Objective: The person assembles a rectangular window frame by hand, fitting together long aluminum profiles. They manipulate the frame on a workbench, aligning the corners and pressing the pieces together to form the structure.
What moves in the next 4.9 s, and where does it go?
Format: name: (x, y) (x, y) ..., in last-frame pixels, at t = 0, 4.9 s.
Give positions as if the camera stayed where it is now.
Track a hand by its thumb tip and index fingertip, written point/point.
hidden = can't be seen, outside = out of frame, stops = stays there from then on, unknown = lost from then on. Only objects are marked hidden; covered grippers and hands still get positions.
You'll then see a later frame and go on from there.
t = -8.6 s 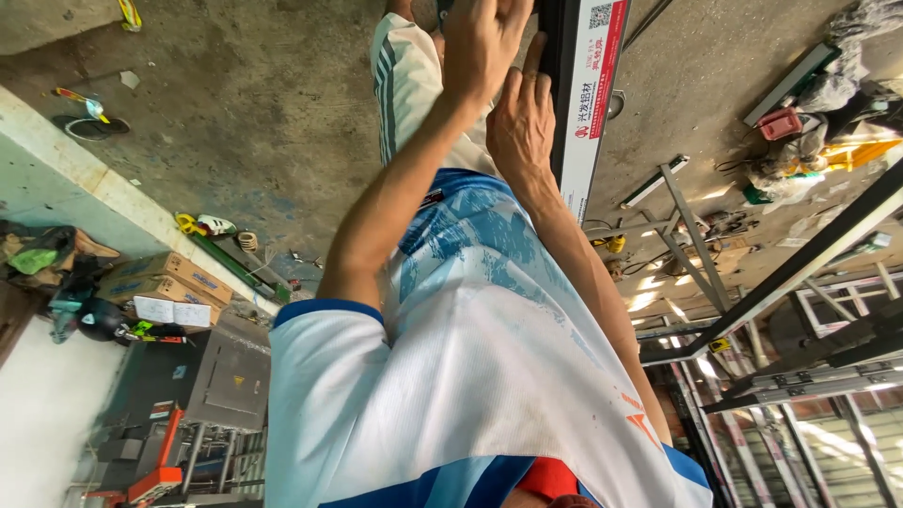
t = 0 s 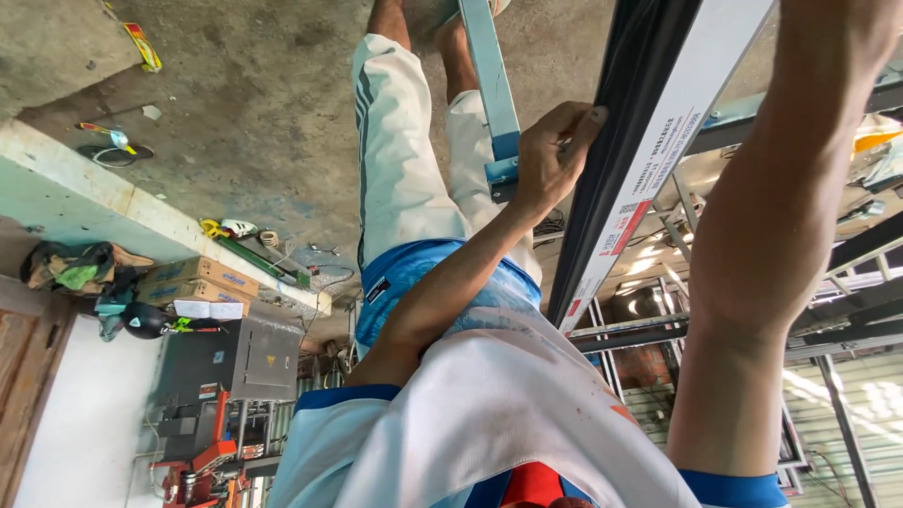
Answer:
left hand: (599, 112)/(602, 127) (621, 25)/(621, 48)

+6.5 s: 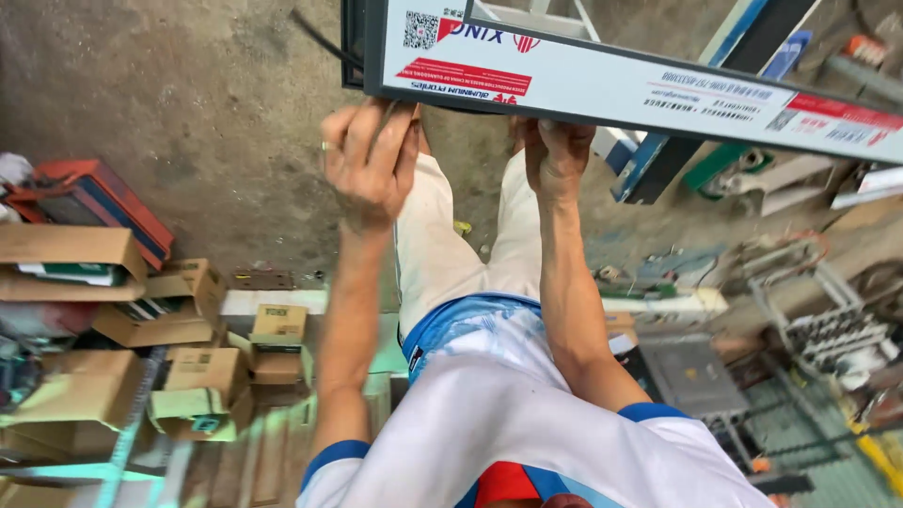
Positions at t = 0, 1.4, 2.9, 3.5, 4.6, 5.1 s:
black rubber seal strip: (325, 42) hidden (459, 230) (435, 129) (353, 93) (334, 82)
left hand: (417, 121)/(414, 105) (526, 130)/(517, 116) (513, 207)/(519, 184) (428, 137)/(423, 131) (332, 87)/(331, 71) (321, 90)/(322, 69)
right hand: (533, 111)/(544, 107) (532, 113)/(533, 111) (529, 131)/(541, 106) (527, 115)/(523, 115) (516, 102)/(506, 113) (500, 99)/(496, 95)

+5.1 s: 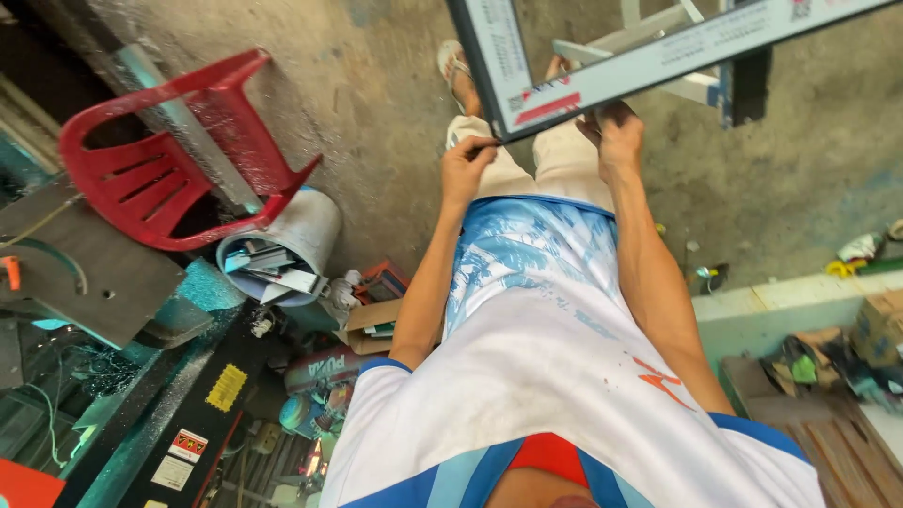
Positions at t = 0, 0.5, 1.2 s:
right hand: (597, 105)/(595, 104) (588, 106)/(587, 107) (566, 109)/(566, 108)

